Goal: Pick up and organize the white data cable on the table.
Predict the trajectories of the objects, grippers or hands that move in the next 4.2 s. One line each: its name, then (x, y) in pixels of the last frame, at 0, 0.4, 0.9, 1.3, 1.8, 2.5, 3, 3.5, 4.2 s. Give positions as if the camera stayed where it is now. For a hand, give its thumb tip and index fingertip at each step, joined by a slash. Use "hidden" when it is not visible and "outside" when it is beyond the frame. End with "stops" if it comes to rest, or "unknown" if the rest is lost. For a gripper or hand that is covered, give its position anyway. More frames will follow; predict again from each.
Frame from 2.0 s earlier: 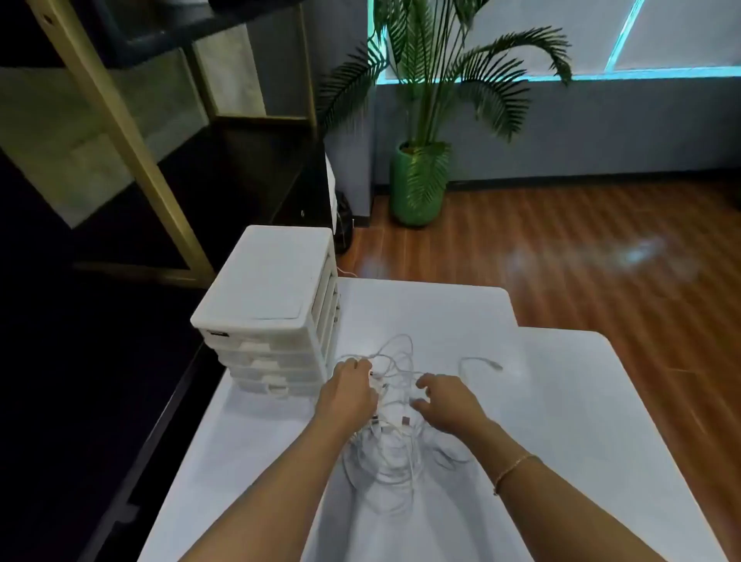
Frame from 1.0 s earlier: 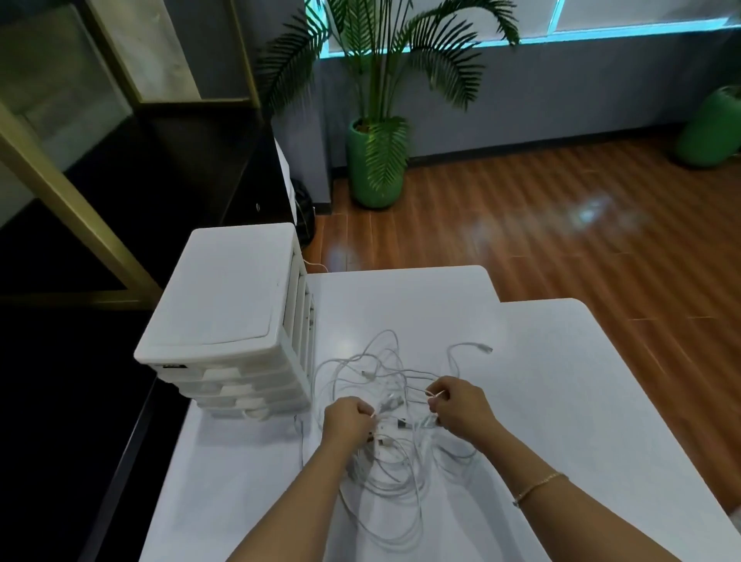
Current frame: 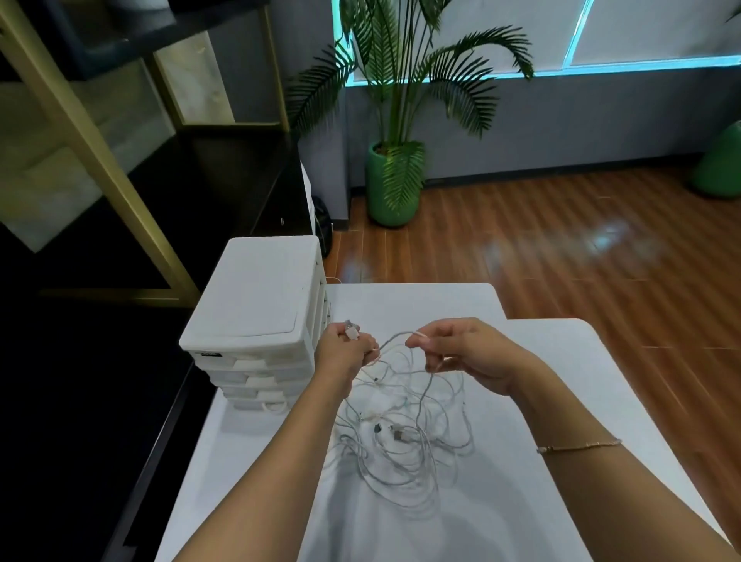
tangled white data cables: (399, 423) (404, 416) (398, 398) (404, 393) (398, 397) (393, 395) (424, 399) (435, 414) (427, 414)
left hand: (370, 344)/(362, 329) (393, 293)/(404, 331) (324, 208)/(352, 234) (434, 334)/(430, 343) (419, 272)/(423, 304) (397, 224)/(407, 258) (481, 302)/(481, 330) (517, 373)/(500, 388) (421, 353)/(418, 360)
right hand: (413, 341)/(407, 348) (410, 284)/(399, 299) (438, 331)/(427, 344) (437, 284)/(422, 288) (410, 395)/(399, 382) (428, 397)/(413, 396) (509, 377)/(508, 378) (452, 303)/(444, 301) (466, 344)/(466, 366)

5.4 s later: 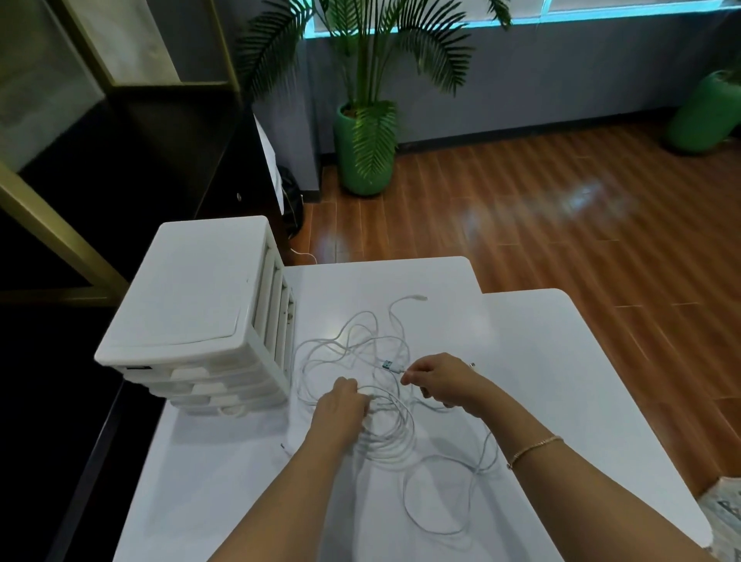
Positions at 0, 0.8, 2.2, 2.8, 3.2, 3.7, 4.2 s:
tangled white data cables: (388, 411) (377, 419) (392, 429) (390, 419) (386, 419) (387, 410) (381, 414)
left hand: (362, 411)/(363, 411) (366, 347)/(362, 352) (400, 374)/(396, 375) (368, 382)/(354, 401) (361, 378)/(352, 391) (366, 345)/(361, 355) (391, 320)/(390, 331)
right hand: (407, 372)/(402, 381) (385, 340)/(371, 353) (393, 316)/(386, 324) (431, 278)/(421, 284) (441, 269)/(427, 276) (439, 267)/(425, 276) (398, 297)/(387, 314)

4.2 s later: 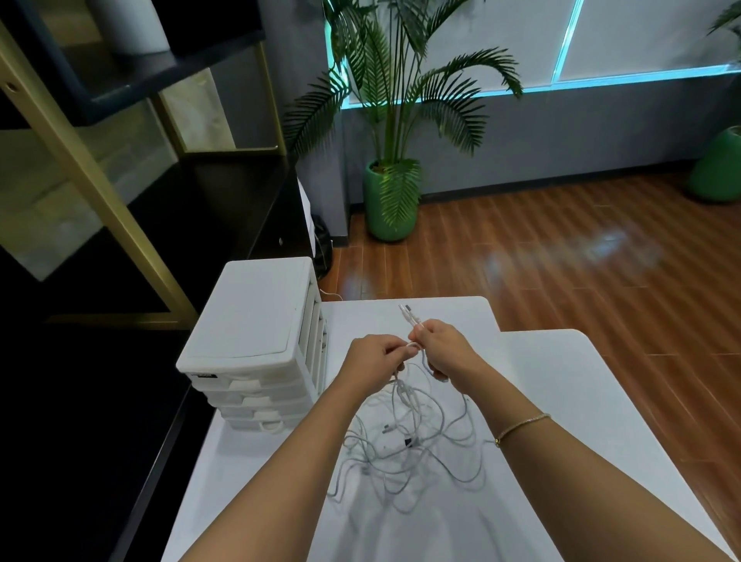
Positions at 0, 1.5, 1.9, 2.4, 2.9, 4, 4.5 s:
left hand: (414, 343)/(413, 354) (376, 356)/(381, 353) (396, 341)/(404, 328) (389, 364)/(384, 372) (385, 372)/(375, 385) (394, 358)/(396, 360) (376, 390)/(376, 393)
right hand: (421, 325)/(411, 339) (448, 300)/(435, 314) (408, 304)/(406, 320) (425, 305)/(421, 310) (452, 295)/(446, 306) (414, 318)/(412, 327) (436, 305)/(429, 313)

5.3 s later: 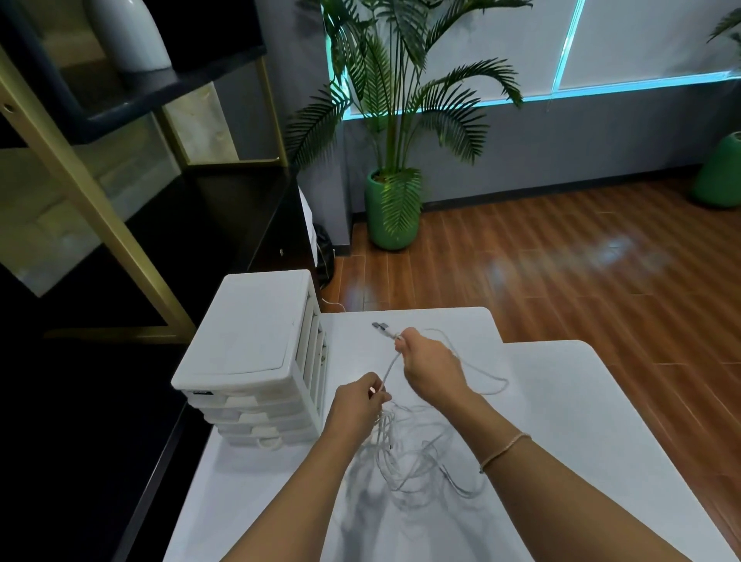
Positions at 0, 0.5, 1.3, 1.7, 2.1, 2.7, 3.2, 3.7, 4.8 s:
tangled white data cables: (411, 440) (409, 446) (415, 439) (406, 428) (405, 430) (405, 437) (412, 437) (396, 432) (407, 429)
left hand: (385, 388)/(383, 395) (385, 393)/(384, 399) (387, 406)/(385, 411) (386, 383)/(377, 398) (387, 387)/(378, 401) (367, 374)/(369, 391) (333, 361)/(343, 370) (355, 349)/(367, 361) (358, 430)/(361, 443)
right hand: (405, 337)/(405, 348) (399, 342)/(398, 350) (431, 317)/(424, 327) (437, 328)/(431, 340) (415, 336)/(415, 353) (427, 406)/(429, 399) (454, 407)/(453, 404) (398, 382)/(412, 370) (434, 339)/(459, 333)

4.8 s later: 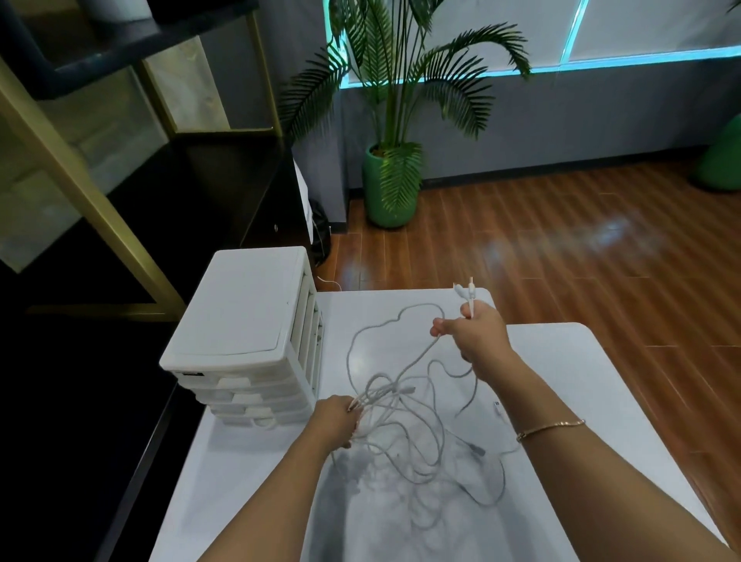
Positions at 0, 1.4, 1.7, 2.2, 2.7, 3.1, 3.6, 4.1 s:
tangled white data cables: (405, 411) (419, 431) (418, 436) (422, 441) (411, 436) (449, 431) (456, 413) (447, 403)
left hand: (355, 411)/(358, 424) (394, 381)/(397, 393) (395, 360)/(397, 379) (345, 328)/(354, 339) (376, 336)/(378, 351) (417, 386)/(416, 351) (440, 444)/(446, 428) (432, 430)/(423, 425)
right hand: (436, 321)/(463, 315) (424, 334)/(459, 340) (421, 381)/(439, 378) (441, 412)/(455, 398) (445, 308)/(451, 331) (478, 245)/(468, 277) (538, 192)/(517, 226) (523, 213)/(505, 245)

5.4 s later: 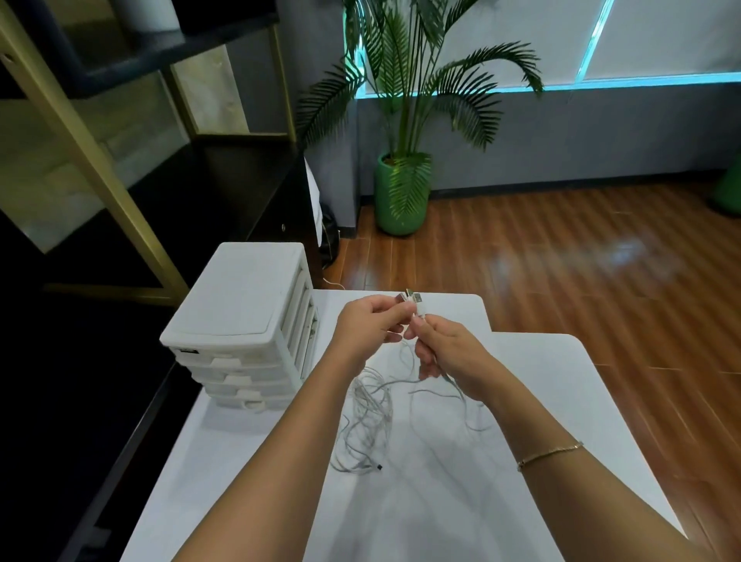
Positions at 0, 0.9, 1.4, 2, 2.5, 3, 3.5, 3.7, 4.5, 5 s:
tangled white data cables: (388, 400) (378, 401) (383, 399) (366, 425) (367, 432) (388, 386) (381, 373) (377, 373) (381, 384) (374, 377)
left hand: (412, 299)/(413, 305) (351, 334)/(363, 356) (388, 347)/(395, 359) (322, 415)/(330, 414) (324, 429)/(331, 438) (351, 387)/(352, 384) (372, 349)/(370, 354) (360, 353)/(362, 354) (371, 364)/(371, 366) (351, 352)/(352, 350)
right hand: (412, 314)/(404, 338) (503, 172)/(486, 197) (489, 186)/(476, 210) (460, 232)/(450, 257) (449, 255)/(439, 277) (419, 275)/(413, 298) (374, 341)/(398, 346) (378, 339)/(392, 344) (377, 329)/(390, 338) (378, 361)/(387, 360)

